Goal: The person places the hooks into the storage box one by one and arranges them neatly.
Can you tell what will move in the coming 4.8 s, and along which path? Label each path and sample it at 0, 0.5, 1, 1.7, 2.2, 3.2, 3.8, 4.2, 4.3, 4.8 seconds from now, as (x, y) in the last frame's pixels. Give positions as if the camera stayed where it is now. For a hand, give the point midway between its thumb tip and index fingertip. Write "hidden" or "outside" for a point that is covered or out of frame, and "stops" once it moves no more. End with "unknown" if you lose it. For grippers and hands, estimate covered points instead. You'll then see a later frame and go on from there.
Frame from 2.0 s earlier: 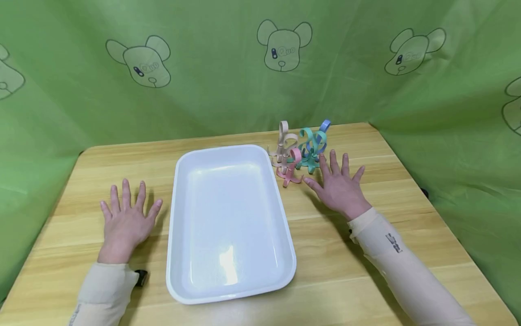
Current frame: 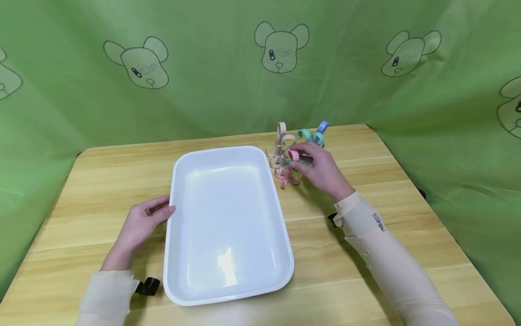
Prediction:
pink plastic hook: (288, 171) (291, 173) (290, 168) (269, 159) (239, 169) (204, 179) (204, 177) (206, 177) stops
right hand: (302, 157) (305, 158) (306, 152) (276, 139) (242, 152) (207, 165) (208, 164) (211, 162) (212, 162) (216, 164)

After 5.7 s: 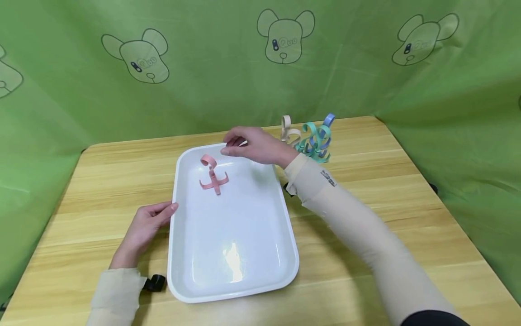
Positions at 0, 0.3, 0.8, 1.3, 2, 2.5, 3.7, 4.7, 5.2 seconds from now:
green plastic hook: (317, 148) (317, 148) (317, 148) (317, 148) (317, 148) (316, 148) (321, 147) (320, 146) (306, 149)
right hand: (237, 148) (253, 143) (279, 142) (304, 142) (340, 128) (340, 130) (340, 129) (337, 126) (319, 129)

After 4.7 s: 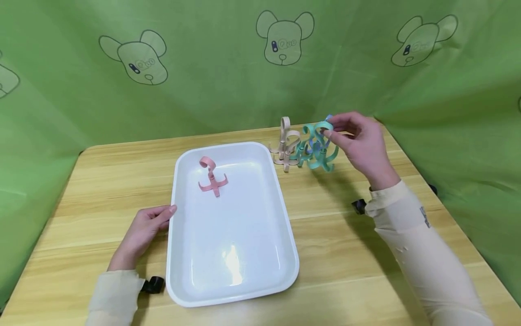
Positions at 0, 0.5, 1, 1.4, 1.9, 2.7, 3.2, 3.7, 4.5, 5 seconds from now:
green plastic hook: (322, 149) (305, 151) (284, 152) (269, 154) (256, 156) (246, 166) stops
right hand: (337, 127) (319, 130) (295, 129) (280, 132) (264, 135) (255, 148) (257, 151) (261, 150) (276, 145) (289, 140)

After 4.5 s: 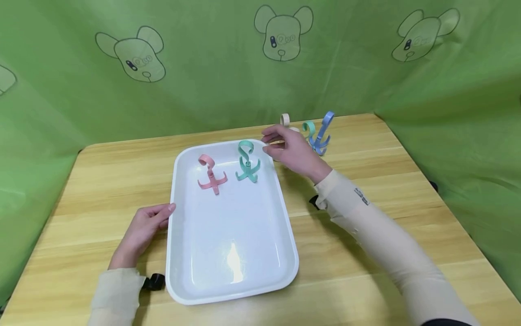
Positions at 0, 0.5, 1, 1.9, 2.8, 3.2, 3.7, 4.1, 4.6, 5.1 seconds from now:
blue plastic hook: (322, 134) (322, 134) (322, 134) (322, 134) (322, 134) (322, 134) (322, 134) (324, 131) (331, 130) (333, 134)
right hand: (275, 142) (288, 137) (304, 132) (336, 116) (343, 114) (340, 118) (340, 118) (343, 114) (349, 111) (353, 114)

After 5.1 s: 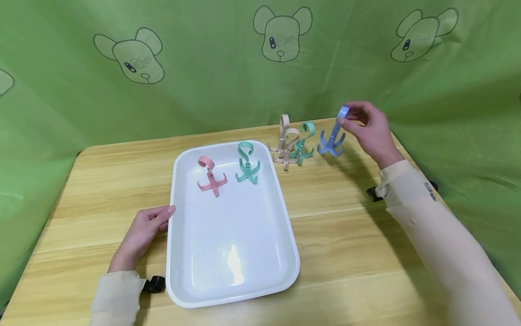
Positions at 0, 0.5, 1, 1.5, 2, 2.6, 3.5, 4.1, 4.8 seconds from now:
blue plastic hook: (334, 135) (329, 148) (315, 157) (301, 157) (286, 157) (266, 166) (237, 186) (220, 198) (216, 207)
right hand: (353, 114) (347, 127) (331, 138) (318, 137) (301, 138) (277, 148) (243, 172) (227, 186) (222, 195)

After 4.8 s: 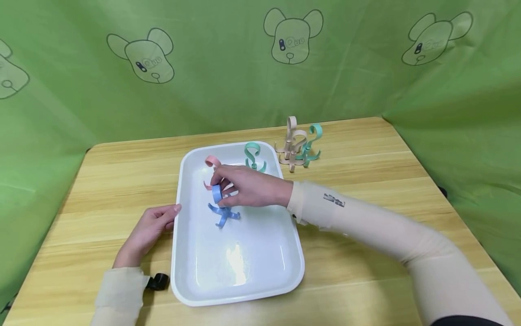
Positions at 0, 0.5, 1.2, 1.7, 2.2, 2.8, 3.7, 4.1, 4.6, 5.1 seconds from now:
green plastic hook: (309, 146) (309, 146) (309, 146) (309, 146) (309, 146) (309, 146) (312, 146) (312, 145) (315, 144) (324, 137)
right hand: (229, 196) (230, 191) (253, 177) (284, 156) (314, 136) (333, 124) (326, 130) (325, 130) (329, 128) (338, 121)

